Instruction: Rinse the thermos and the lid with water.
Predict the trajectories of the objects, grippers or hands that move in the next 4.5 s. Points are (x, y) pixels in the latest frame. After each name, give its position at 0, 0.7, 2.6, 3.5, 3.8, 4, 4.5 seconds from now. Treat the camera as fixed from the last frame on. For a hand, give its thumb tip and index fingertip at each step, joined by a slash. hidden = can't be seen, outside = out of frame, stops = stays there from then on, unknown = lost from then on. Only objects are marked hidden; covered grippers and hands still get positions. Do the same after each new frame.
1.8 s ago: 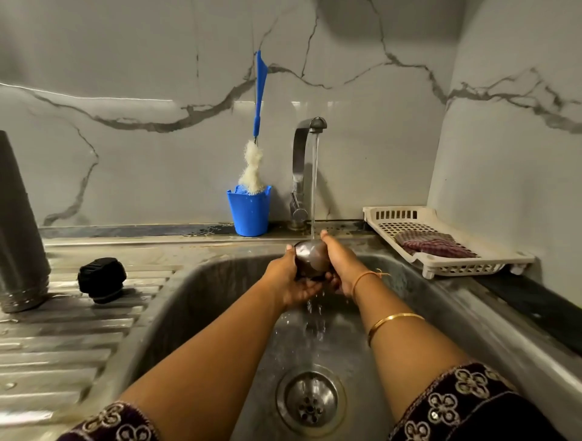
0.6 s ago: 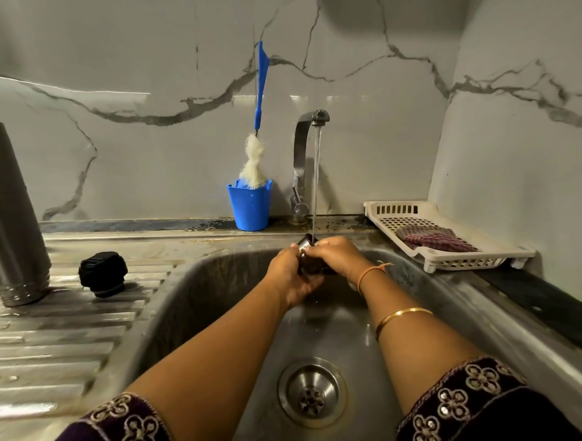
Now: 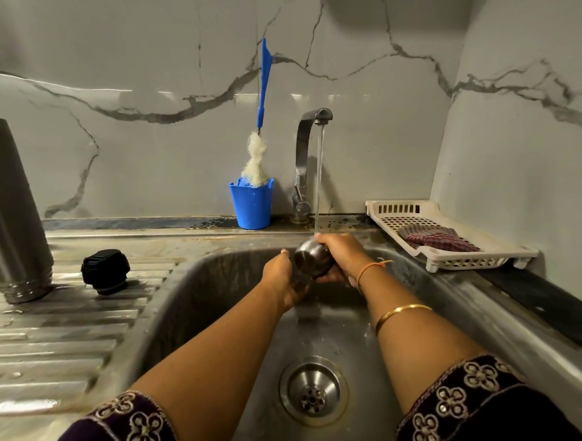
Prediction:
steel thermos lid: (312, 258) (312, 258) (309, 239) (320, 243) (330, 280) (333, 298) (272, 338)
left hand: (290, 252)/(305, 259) (298, 242)/(313, 247) (269, 231)/(277, 233) (291, 221)/(296, 224) (275, 296)/(279, 290) (251, 309)/(271, 292) outside
right hand: (314, 237)/(315, 245) (308, 223)/(313, 241) (309, 231)/(314, 229) (311, 221)/(312, 230) (323, 260)/(322, 289) (312, 275)/(322, 290) (251, 334)/(264, 325)

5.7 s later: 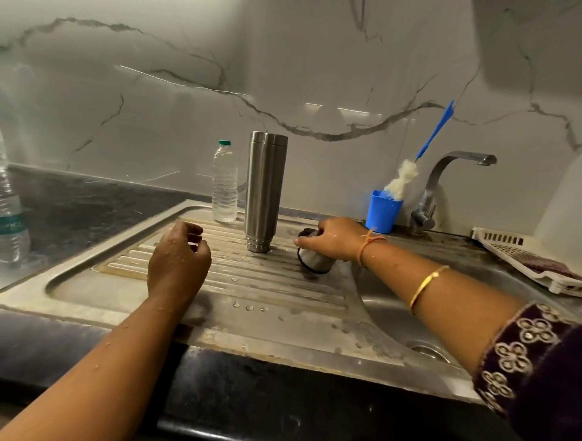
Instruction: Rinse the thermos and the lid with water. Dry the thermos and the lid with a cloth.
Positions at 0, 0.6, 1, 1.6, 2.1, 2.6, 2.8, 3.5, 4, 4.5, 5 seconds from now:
steel thermos lid: (315, 255) (303, 269) stops
red checkered cloth: (544, 266) (544, 266) (544, 266) (544, 266) (544, 266) (544, 266) (544, 266) (531, 263) (528, 228) (423, 288) (412, 292)
left hand: (202, 239)/(200, 229) (206, 242)/(203, 232) (210, 253)/(212, 244) (219, 259)/(218, 248) (220, 254)/(213, 236) (420, 267)/(424, 262) (427, 284)/(422, 273) (416, 284)/(410, 275) (426, 281)/(423, 272) (460, 286)/(433, 259) (451, 275)/(436, 269)
right hand: (293, 235)/(314, 239) (274, 245)/(301, 242) (320, 219)/(335, 232) (387, 275)/(386, 282) (423, 291)/(424, 295) (474, 279)/(471, 292) (516, 267)/(511, 279) (525, 255)/(533, 260) (580, 212)/(570, 228) (458, 261)/(449, 267) (449, 278)/(446, 274)

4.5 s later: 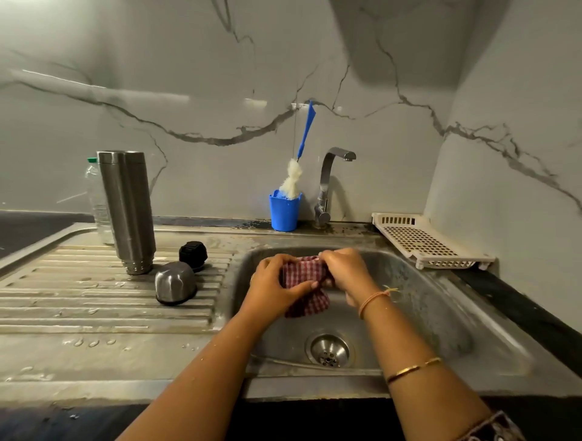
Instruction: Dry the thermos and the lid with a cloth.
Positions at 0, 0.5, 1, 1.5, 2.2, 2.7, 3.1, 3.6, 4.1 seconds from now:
steel thermos: (129, 211) (129, 211) (129, 211) (129, 211) (128, 206) (121, 208) (81, 216) (273, 218) (255, 254)
red checkered cloth: (306, 284) (296, 289) (304, 290) (302, 288) (315, 291) (314, 290) (309, 288) (329, 286) (301, 265)
left hand: (316, 282)/(298, 259) (310, 273)/(298, 268) (310, 287)/(306, 274) (193, 254)/(187, 246) (145, 228)/(104, 223) (148, 232)/(108, 219) (122, 237)/(66, 234) (319, 239)/(272, 231) (290, 235)/(290, 255)
right hand: (322, 257)/(315, 263) (316, 274)/(312, 271) (305, 258)/(287, 279) (308, 273)/(296, 275) (308, 271)/(301, 274) (310, 270)/(302, 274) (316, 270)/(303, 274) (341, 253)/(330, 258) (292, 257)/(296, 234)

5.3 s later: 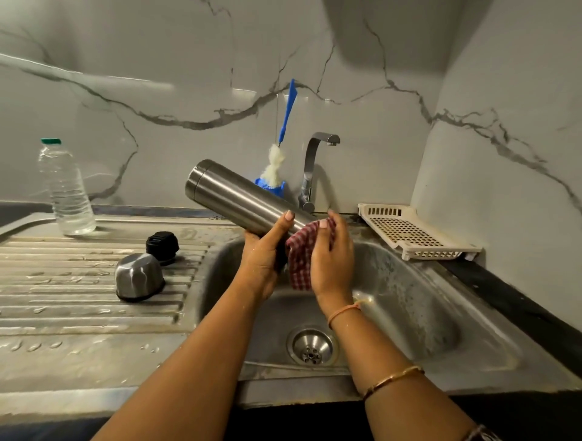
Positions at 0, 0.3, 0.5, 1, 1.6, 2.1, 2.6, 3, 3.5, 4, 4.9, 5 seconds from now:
steel thermos: (255, 209) (280, 195) (272, 212) (267, 209) (254, 218) (250, 221) (262, 206) (257, 213) (267, 213) (301, 232) (316, 238) (311, 239)
red checkered cloth: (305, 252) (323, 267) (316, 258) (315, 260) (294, 255) (290, 254) (313, 259) (313, 259) (274, 264) (302, 182) (317, 190) (312, 193)
left hand: (295, 221)/(278, 214) (309, 235)/(297, 212) (294, 229)/(280, 216) (294, 220)/(271, 212) (274, 204)/(263, 223) (271, 205)/(272, 223) (294, 222)/(277, 214) (295, 217)/(265, 216) (254, 209)/(289, 212) (285, 212)/(316, 229) (298, 211)/(333, 234) (292, 212)/(328, 233)
right hand: (325, 221)/(324, 209) (333, 234)/(299, 244) (345, 226)/(326, 243) (338, 228)/(319, 242) (317, 220)/(307, 226) (308, 223)/(306, 216) (335, 232)/(315, 245) (331, 236)/(312, 245) (266, 218)/(271, 187) (299, 139)/(299, 139) (311, 145)/(318, 133) (311, 148)/(320, 140)

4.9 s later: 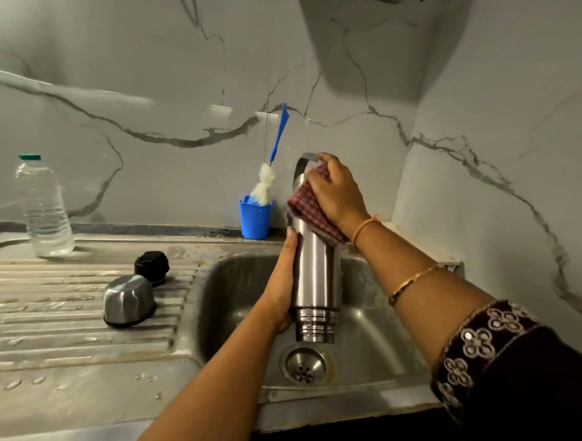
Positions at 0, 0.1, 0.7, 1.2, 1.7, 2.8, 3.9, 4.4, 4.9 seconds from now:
steel thermos: (316, 256) (312, 257) (295, 260) (308, 291) (267, 266) (270, 273) (295, 318) (310, 261) (301, 282)
red checkered cloth: (312, 209) (307, 212) (293, 271) (290, 266) (296, 321) (314, 299) (308, 280) (341, 230) (328, 245)
left hand: (297, 231)/(329, 252) (291, 231)/(324, 250) (274, 229)/(307, 240) (272, 232)/(305, 240) (226, 232)/(257, 246) (230, 223)/(245, 250) (331, 292)/(310, 247) (336, 278)/(301, 226) (325, 264)/(285, 231)
right hand: (307, 166)/(313, 155) (307, 169)/(313, 161) (289, 225)/(312, 185) (282, 222)/(292, 193) (287, 276)/(295, 246) (295, 253)/(283, 280) (273, 238)/(281, 233) (297, 195)/(296, 224) (324, 241)/(311, 241)

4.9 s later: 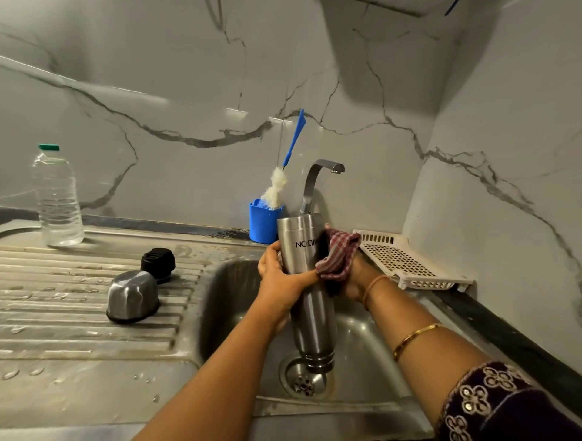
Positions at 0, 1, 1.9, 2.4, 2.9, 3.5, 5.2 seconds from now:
steel thermos: (308, 291) (281, 246) (296, 259) (306, 273) (336, 286) (328, 238) (314, 245)
red checkered cloth: (337, 255) (336, 276) (342, 305) (339, 270) (358, 286) (354, 298) (316, 279)
left hand: (334, 274)/(294, 238) (277, 239)/(253, 236) (298, 250)/(257, 235) (326, 276)/(287, 234) (346, 316)/(340, 253) (349, 243)/(308, 198) (301, 259)/(268, 263)
right hand: (334, 250)/(320, 249) (355, 242)/(345, 247) (365, 268)/(362, 288) (355, 223)/(336, 243) (335, 227)/(328, 252) (352, 263)/(328, 282) (318, 263)/(303, 267)

